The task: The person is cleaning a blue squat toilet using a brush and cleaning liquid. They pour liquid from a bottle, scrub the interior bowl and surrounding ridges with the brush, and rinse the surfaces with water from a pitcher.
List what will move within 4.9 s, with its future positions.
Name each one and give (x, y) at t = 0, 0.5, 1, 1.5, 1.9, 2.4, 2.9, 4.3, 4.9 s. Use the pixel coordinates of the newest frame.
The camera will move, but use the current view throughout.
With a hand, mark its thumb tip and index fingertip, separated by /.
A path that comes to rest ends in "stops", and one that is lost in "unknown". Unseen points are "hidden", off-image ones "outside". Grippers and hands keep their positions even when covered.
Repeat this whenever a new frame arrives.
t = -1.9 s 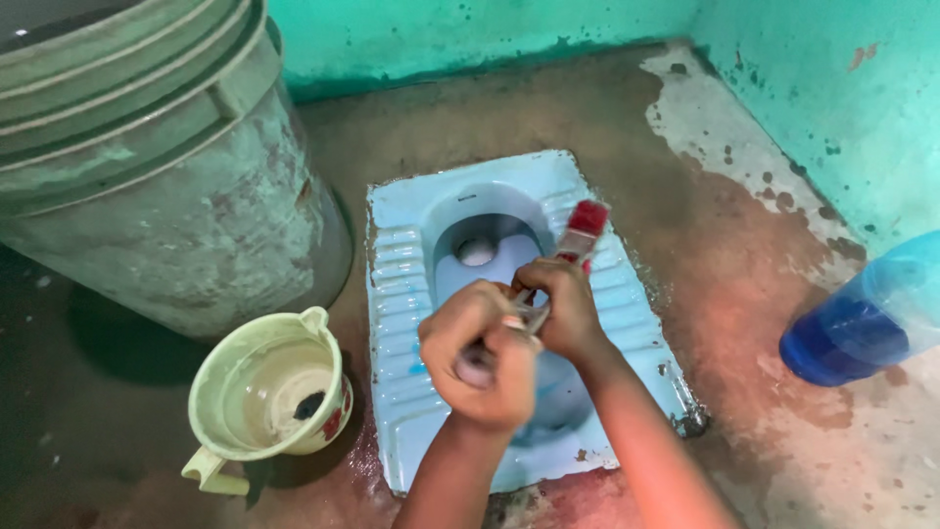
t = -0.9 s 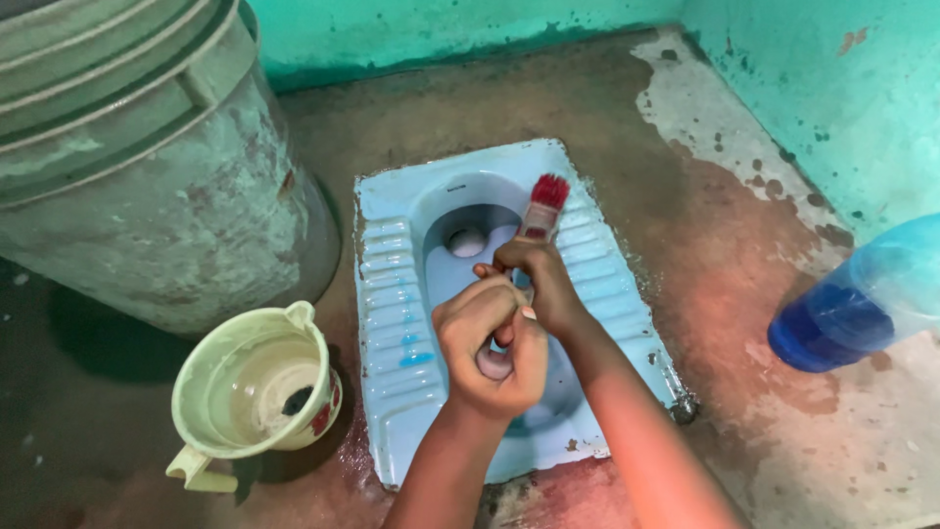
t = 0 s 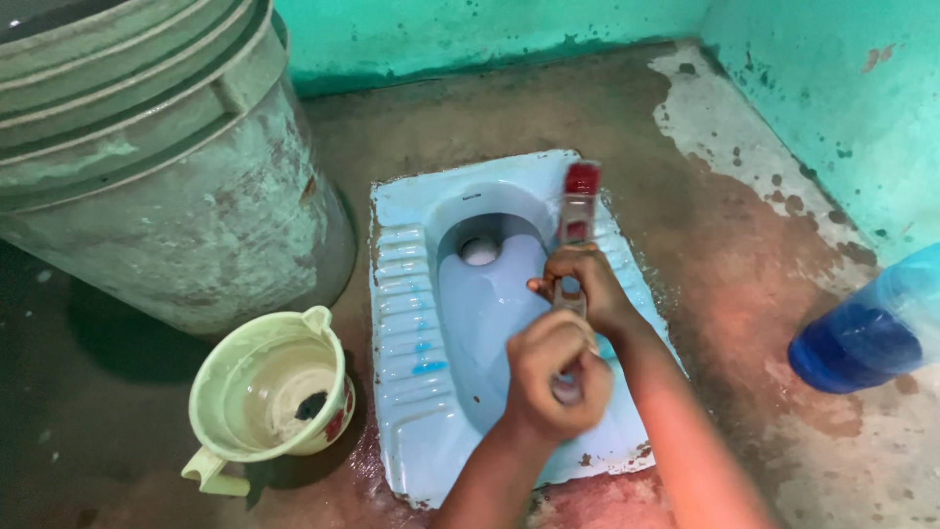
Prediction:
toilet brush with red bristles: (573, 279) (535, 280) (525, 290) (491, 301) (459, 316) (456, 332) (441, 342) (500, 319) (455, 347)
left hand: (582, 352)/(580, 353) (496, 322)/(484, 347) (472, 317)/(464, 345) (407, 308)/(408, 330) (333, 308)/(338, 339) (290, 309)/(296, 311) (262, 330)/(275, 331) (313, 307)/(333, 317) (330, 351)/(369, 365)
right hand: (530, 285)/(558, 284) (499, 279)/(522, 290) (491, 285)/(514, 296) (482, 316)/(493, 300) (469, 319)/(471, 316) (460, 324)/(464, 327) (461, 332)/(454, 329) (493, 311)/(492, 314) (462, 340)/(461, 333)

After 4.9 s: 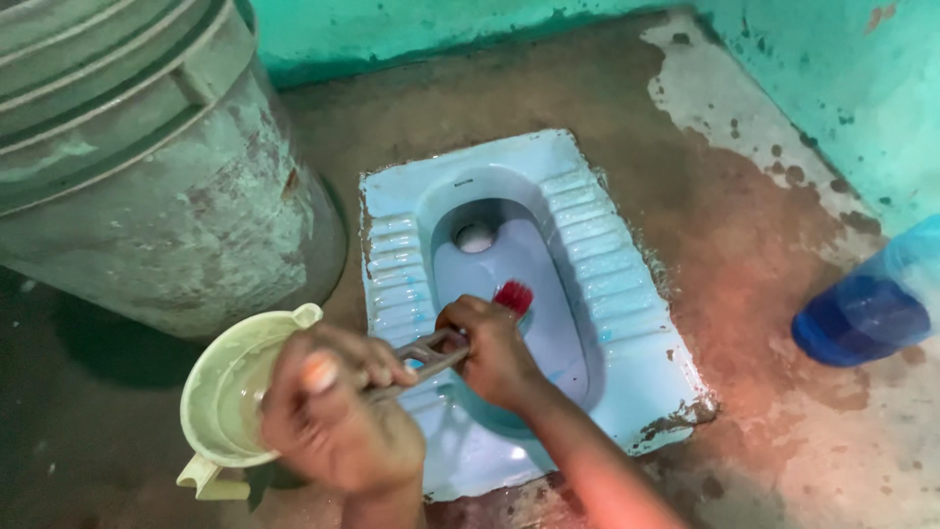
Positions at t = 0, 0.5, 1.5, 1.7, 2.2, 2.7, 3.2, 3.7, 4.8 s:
toilet brush with red bristles: (438, 350) (450, 394) (449, 397) (466, 354) (434, 389) (423, 402) (411, 379) (419, 375) (454, 363)
left hand: (298, 366)/(345, 376) (227, 389)/(238, 437) (283, 391)/(290, 427) (329, 366)/(328, 403) (285, 361)/(293, 411) (188, 398)/(192, 429) (195, 449)/(179, 442) (238, 390)/(231, 393) (305, 375)/(288, 383)
right hand: (448, 340)/(446, 333) (467, 390)/(490, 390) (465, 385)/(480, 388) (477, 339)/(484, 342) (433, 383)/(452, 392) (448, 384)/(464, 393) (437, 375)/(451, 371) (458, 355)/(451, 353) (480, 330)/(482, 332)

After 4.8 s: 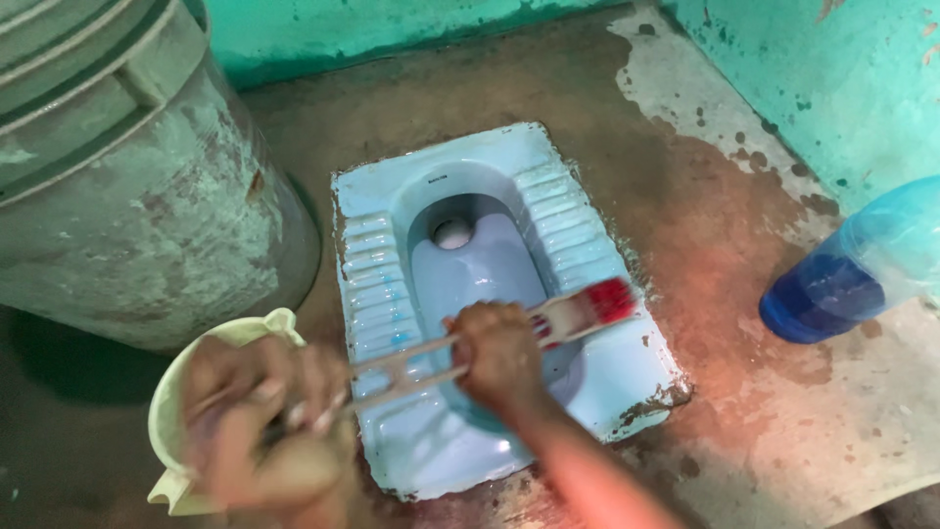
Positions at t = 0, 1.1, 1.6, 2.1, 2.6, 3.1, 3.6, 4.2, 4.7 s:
toilet brush with red bristles: (438, 359) (462, 343) (476, 339) (491, 329) (489, 321) (497, 294) (430, 405) (415, 384) (428, 358)
left hand: (281, 377)/(262, 386) (303, 359)/(285, 364) (319, 358)/(307, 356) (311, 378)/(332, 381) (306, 370)/(344, 382) (406, 361)/(422, 371) (235, 416)/(294, 428) (186, 425)/(275, 410) (282, 352)/(335, 358)
right hand: (465, 324)/(467, 326) (474, 313)/(484, 324) (478, 312)/(493, 325) (474, 299)/(499, 314) (483, 297)/(505, 308) (486, 284)/(506, 277) (465, 395)/(480, 393) (479, 371)/(477, 368) (490, 348)/(487, 347)

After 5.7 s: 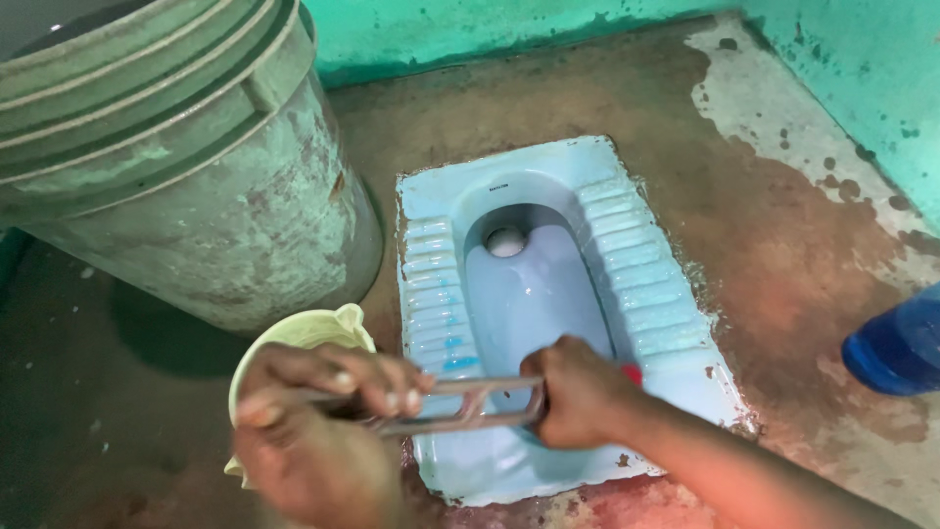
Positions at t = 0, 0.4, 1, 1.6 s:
toilet brush with red bristles: (485, 403) (488, 414) (511, 366) (550, 324)
left hand: (284, 407)/(363, 400) (239, 461)/(344, 411) (354, 391)/(406, 370) (547, 470)/(556, 403)
right hand: (542, 399)/(549, 397) (556, 396)/(558, 393) (545, 367)/(550, 365) (539, 290)/(558, 294)

